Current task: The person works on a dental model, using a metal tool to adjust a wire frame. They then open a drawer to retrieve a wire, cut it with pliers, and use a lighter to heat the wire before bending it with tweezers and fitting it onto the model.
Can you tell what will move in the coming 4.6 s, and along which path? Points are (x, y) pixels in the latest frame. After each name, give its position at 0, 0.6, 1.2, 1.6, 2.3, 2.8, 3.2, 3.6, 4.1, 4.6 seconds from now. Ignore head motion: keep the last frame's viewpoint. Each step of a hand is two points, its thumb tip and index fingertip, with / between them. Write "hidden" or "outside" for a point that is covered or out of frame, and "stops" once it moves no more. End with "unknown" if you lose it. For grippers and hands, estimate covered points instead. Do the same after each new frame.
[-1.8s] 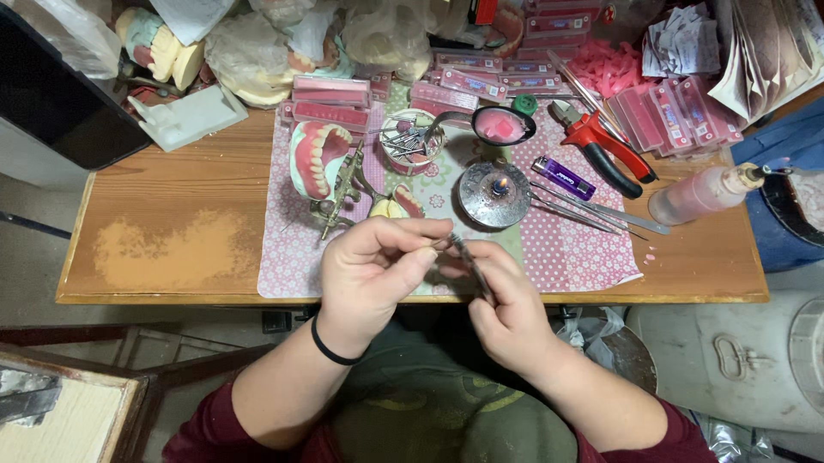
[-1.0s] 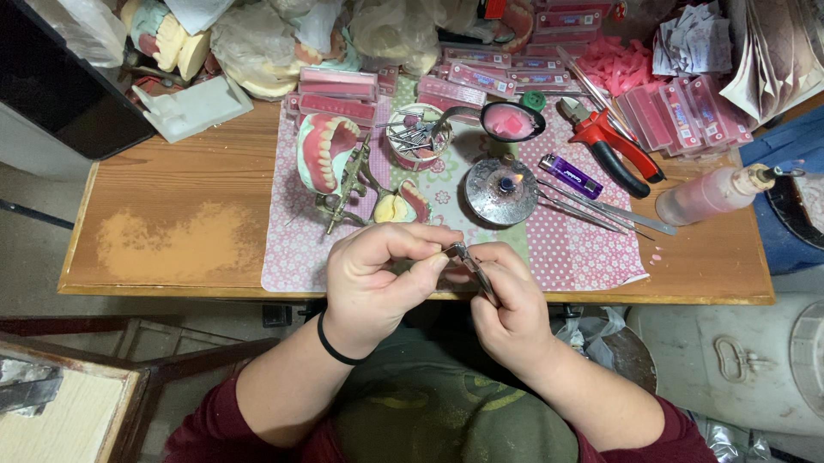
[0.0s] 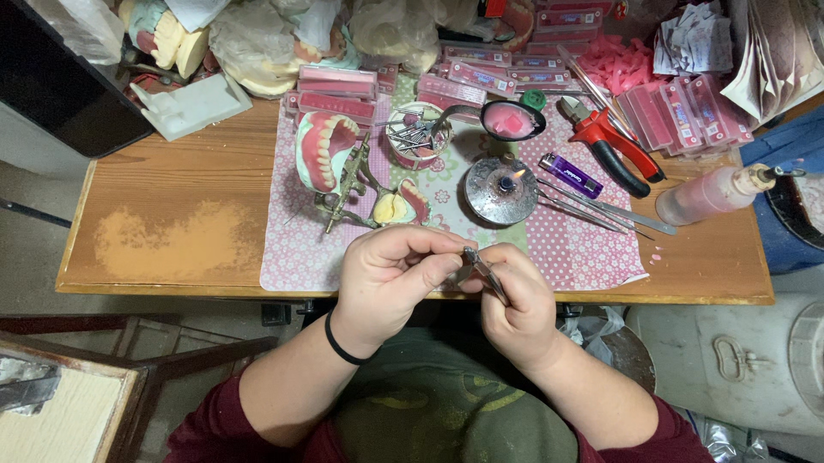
silver metal pliers: (487, 274) (485, 277) (488, 285) (485, 281) (487, 288) (489, 242) (479, 265) (477, 259) (480, 255) (491, 241)
small bent wire clasp: (462, 255) (466, 266) (464, 268) (466, 266) (464, 272) (454, 283) (446, 292) (445, 284) (449, 282) (422, 240)
left hand: (460, 261)/(459, 250) (464, 268)/(462, 263) (460, 268)/(457, 268) (462, 265)/(461, 264) (465, 270)/(460, 272) (445, 266)/(451, 266) (438, 288)/(440, 285) (437, 279)/(440, 275) (440, 286)/(442, 277) (411, 244)/(420, 241)
right hand: (489, 268)/(463, 288) (484, 268)/(474, 275) (486, 284)/(467, 304) (485, 267)/(472, 281) (487, 281)/(468, 307) (460, 275)/(458, 271) (450, 294)/(457, 293) (450, 287)/(458, 288) (451, 282)/(458, 285) (466, 265)/(460, 255)

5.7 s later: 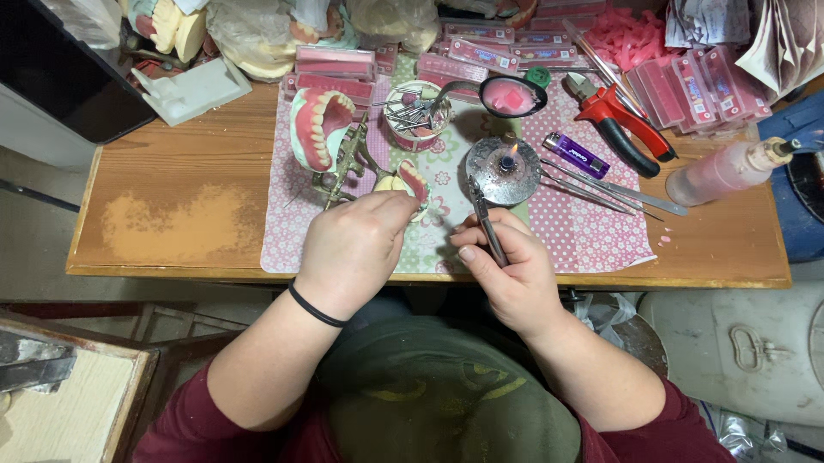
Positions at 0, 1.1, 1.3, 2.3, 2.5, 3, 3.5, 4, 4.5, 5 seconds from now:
silver metal pliers: (488, 228) (479, 240) (473, 239) (459, 231) stops
small bent wire clasp: hidden (436, 220) (426, 216) (425, 204) (425, 204) (424, 201) (424, 202) (430, 203) stops
left hand: (401, 214)/(411, 219) (425, 226)/(427, 224) (420, 216)/(418, 216) (420, 209)/(418, 204) (420, 209)/(418, 204) (421, 208)/(420, 202) (420, 209)/(419, 202) (431, 216)/(428, 191) (434, 207)/(434, 190) (427, 204)/(426, 192)
right hand: (463, 249)/(457, 240) (474, 280)/(436, 233) (474, 283)/(435, 235) (461, 274)/(422, 237) (461, 273)/(424, 240) (463, 267)/(427, 240) (463, 264)/(427, 241) (470, 251)/(436, 241) (469, 249)/(436, 241) (462, 256)/(430, 241)

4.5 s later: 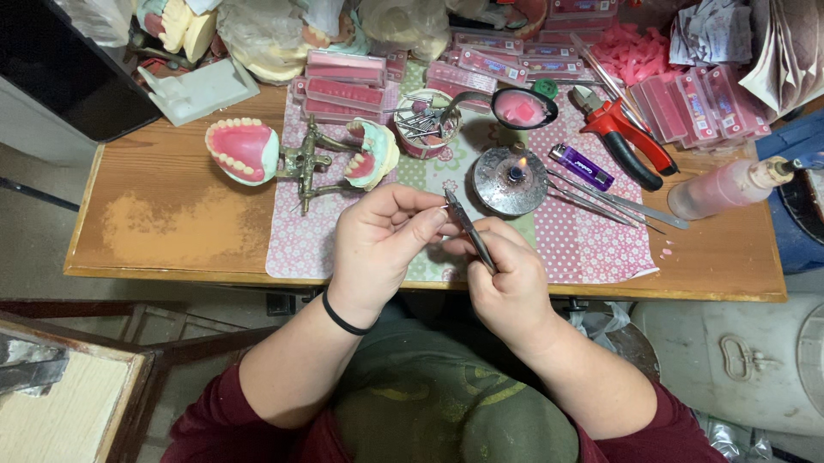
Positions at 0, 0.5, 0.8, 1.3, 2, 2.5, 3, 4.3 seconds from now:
silver metal pliers: (471, 234) (466, 235) (465, 235) (464, 236) (474, 230) (478, 236) (479, 235) (562, 232)
right hand: (478, 257)/(446, 248) (471, 264)/(440, 248) (470, 266)/(440, 248) (473, 266)/(439, 246) (477, 255)/(445, 250) (476, 269)/(453, 274) (477, 260)/(453, 263) (560, 245)/(583, 242)

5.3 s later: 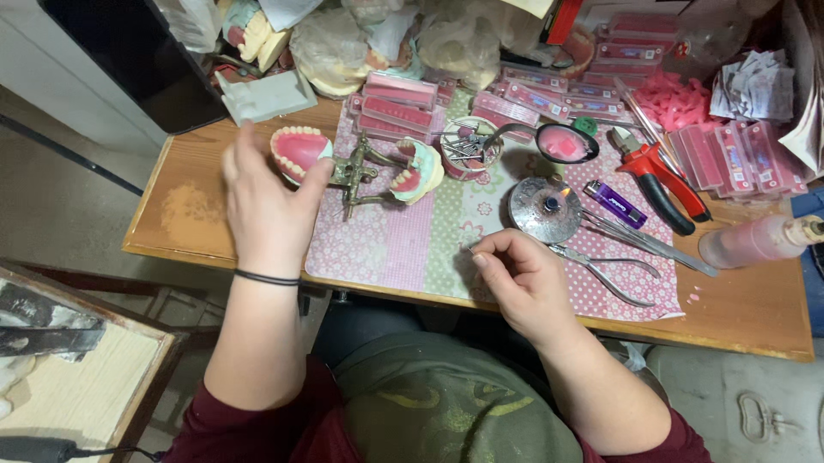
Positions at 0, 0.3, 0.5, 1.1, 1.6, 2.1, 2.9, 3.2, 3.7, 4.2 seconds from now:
small bent wire clasp: (467, 252) (468, 251) (468, 251) (465, 253) (460, 248) (451, 248) (444, 257) (447, 256) (449, 253) (453, 250)
dental models on a hinged metal articulator: (353, 171) (357, 171) (369, 171) (397, 190) (398, 189) (395, 187) stops
left hand: (323, 165)/(245, 127) (350, 169)/(288, 124) (368, 185)/(309, 125) (409, 212)/(378, 109) (399, 201)/(353, 123) (397, 202)/(350, 122) (398, 238)/(347, 141) (437, 307)/(428, 301) (437, 244)/(447, 228) (444, 252)/(448, 243)
right hand: (470, 261)/(469, 261) (472, 260)/(470, 261) (474, 259)/(473, 260) (474, 257)/(476, 260) (470, 253)/(469, 257) (461, 251)/(465, 258) (451, 261)/(453, 261) (453, 258)/(455, 260) (456, 256)/(459, 260) (459, 252)/(462, 255)

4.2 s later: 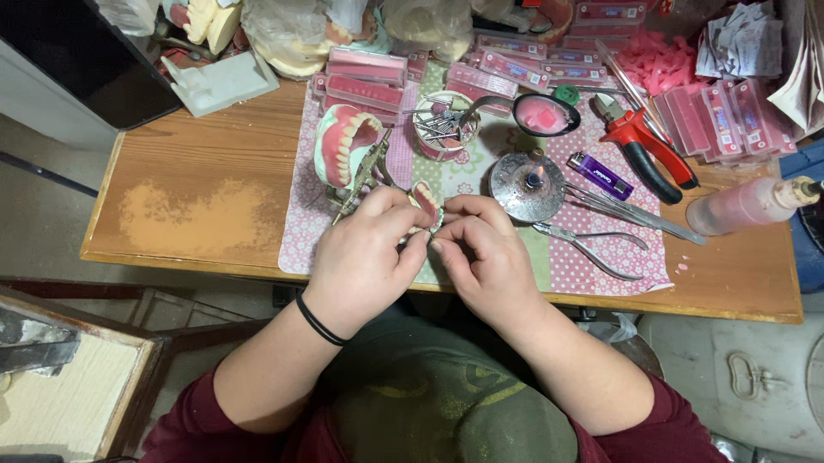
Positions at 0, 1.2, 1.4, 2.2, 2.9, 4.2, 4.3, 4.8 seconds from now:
left hand: (422, 238)/(426, 228) (424, 224)/(420, 226) (425, 223)/(420, 226) (425, 222)/(420, 225) (425, 240)/(427, 229) stops
right hand: (438, 237)/(441, 240) (441, 236)/(454, 205) (438, 234)/(443, 196) (436, 233)/(439, 202) (436, 232)/(436, 203) (437, 230)/(436, 201) (438, 231)/(437, 203) (442, 227)/(440, 206)

